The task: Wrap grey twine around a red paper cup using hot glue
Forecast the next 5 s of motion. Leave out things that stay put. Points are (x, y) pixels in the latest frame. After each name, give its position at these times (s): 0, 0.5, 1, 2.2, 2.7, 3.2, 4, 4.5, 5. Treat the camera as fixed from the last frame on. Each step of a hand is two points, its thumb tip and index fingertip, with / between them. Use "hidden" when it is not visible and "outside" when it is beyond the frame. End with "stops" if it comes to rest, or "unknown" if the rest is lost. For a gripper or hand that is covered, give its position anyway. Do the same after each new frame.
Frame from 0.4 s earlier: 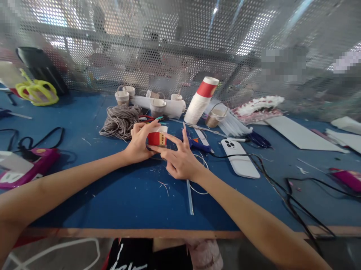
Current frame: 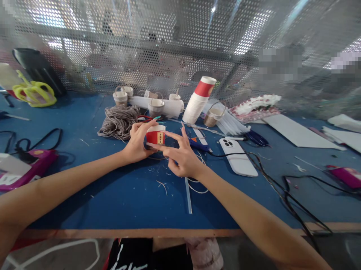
red paper cup with twine-wrapped base: (156, 137) (154, 134) (154, 133) (149, 123) (149, 124) (158, 136) (161, 139) (163, 136) (163, 136)
grey twine strand: (156, 158) (168, 140) (167, 140) (161, 142) (163, 142) hidden hidden (150, 149) (151, 149)
left hand: (156, 146)/(156, 121) (155, 144)/(154, 120) (156, 144)/(153, 119) (142, 122)/(147, 120) (146, 126)/(146, 118) (155, 149)/(156, 122) (158, 158)/(154, 123) (155, 153)/(149, 137) (154, 149)/(152, 141)
right hand: (170, 156)/(159, 157) (184, 133)/(190, 126) (178, 137)/(183, 134) (176, 139)/(175, 144) (184, 129)/(181, 149) (155, 156)/(174, 122) (167, 150)/(173, 120) (164, 150)/(173, 123) (162, 150)/(172, 126)

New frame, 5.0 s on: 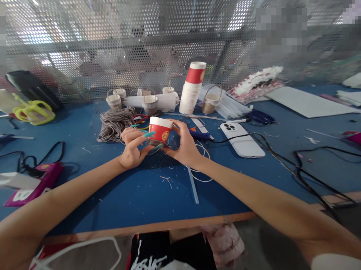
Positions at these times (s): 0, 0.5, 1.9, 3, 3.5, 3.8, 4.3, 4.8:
grey twine strand: (149, 146) (149, 147) (154, 145) (156, 144) (155, 142) (156, 143) stops
left hand: (152, 146)/(148, 138) (152, 146)/(146, 137) (153, 147)/(152, 148) (154, 146)/(149, 144) (157, 153)/(159, 157) (155, 146)/(150, 143) (154, 146)/(149, 146) (156, 147)/(148, 148)

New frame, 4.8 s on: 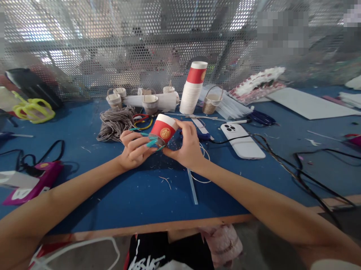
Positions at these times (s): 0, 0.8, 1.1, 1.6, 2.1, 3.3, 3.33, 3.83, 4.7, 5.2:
red paper cup with twine-wrapped base: (164, 130) (163, 131) (165, 130) (165, 133) (164, 132) (157, 139) (156, 139) (155, 146) (154, 154) (153, 152)
grey twine strand: (158, 143) (156, 141) (157, 142) (158, 143) (158, 145) (155, 151) (155, 151) (155, 156) (153, 164) (154, 164)
left hand: (156, 147)/(148, 148) (155, 152)/(159, 156) (151, 152)/(156, 143) (159, 162)/(167, 136) (155, 158)/(151, 133) (152, 153)/(154, 137) (153, 153)/(156, 139) (155, 167)/(166, 153) (155, 177)/(170, 150) (156, 172)/(170, 153)
right hand: (162, 146)/(172, 120) (160, 147)/(172, 122) (160, 144)/(171, 122) (163, 145)/(172, 124) (159, 148)/(170, 123) (158, 156)/(161, 126) (158, 157)/(161, 126) (157, 164)/(155, 132) (159, 166)/(155, 137) (160, 165)/(155, 138)

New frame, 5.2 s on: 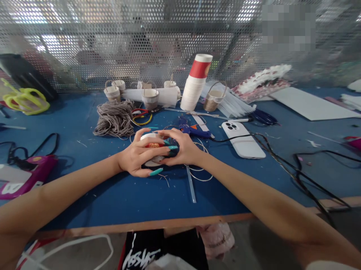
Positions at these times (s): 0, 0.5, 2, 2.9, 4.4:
red paper cup with twine-wrapped base: (152, 149) (159, 129) (161, 133) (164, 130) (163, 138)
grey twine strand: (153, 161) hidden (156, 147) (158, 143) hidden
right hand: (159, 162)/(155, 134) (162, 151)/(166, 113) (158, 156)/(166, 128) (163, 154)/(165, 123) (163, 158)/(159, 123)

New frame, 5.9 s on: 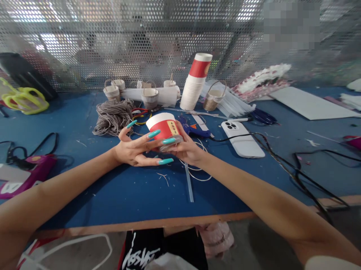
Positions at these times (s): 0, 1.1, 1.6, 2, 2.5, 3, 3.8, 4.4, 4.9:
red paper cup with twine-wrapped base: (164, 131) (167, 129) (163, 134) (163, 134) (166, 130) (174, 120) (171, 127) (155, 127) (154, 132)
grey twine strand: (162, 152) (164, 150) (160, 149) (157, 150) (157, 149) (150, 134) (160, 147) (152, 149) (152, 149)
left hand: (153, 158)/(165, 160) (148, 154)/(156, 139) (159, 152)/(150, 145) (152, 141)/(148, 149) (151, 141)/(146, 149) (143, 125)/(144, 124) (155, 145)/(149, 126) (154, 137)/(150, 114) (159, 145)/(145, 117)
right hand: (169, 148)/(162, 121) (166, 148)/(169, 119) (160, 154)/(166, 123) (162, 152)/(168, 119) (168, 148)/(165, 117) (177, 134)/(166, 124) (167, 142)/(175, 112) (159, 147)/(164, 112) (160, 149)/(163, 111)

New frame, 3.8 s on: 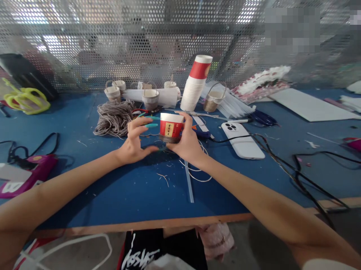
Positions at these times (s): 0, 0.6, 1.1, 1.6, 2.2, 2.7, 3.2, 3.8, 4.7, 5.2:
red paper cup with twine-wrapped base: (171, 128) (156, 128) (154, 132) (156, 130) (139, 115) (157, 129) (159, 131) (153, 126) stops
grey twine strand: (160, 148) (149, 156) stops
blue hot glue gun: (202, 133) (202, 133) (202, 133) (202, 133) (202, 133) (192, 133) (224, 106) (191, 126) (185, 132) (186, 131)
left hand: (155, 145)/(149, 127) (155, 137)/(151, 115) (159, 145)/(145, 117) (157, 139)/(151, 114) (148, 128)/(127, 109) (158, 143)/(150, 119) (159, 145)/(152, 121) (152, 138)/(146, 113) stops
right hand: (167, 143)/(175, 113) (159, 148)/(164, 113) (160, 150)/(164, 112) (159, 148)/(162, 113) (175, 140)/(165, 123) (196, 141)/(191, 129) (218, 107)/(223, 113) (178, 135)/(184, 140) (174, 142)/(182, 146) (175, 141)/(185, 145)

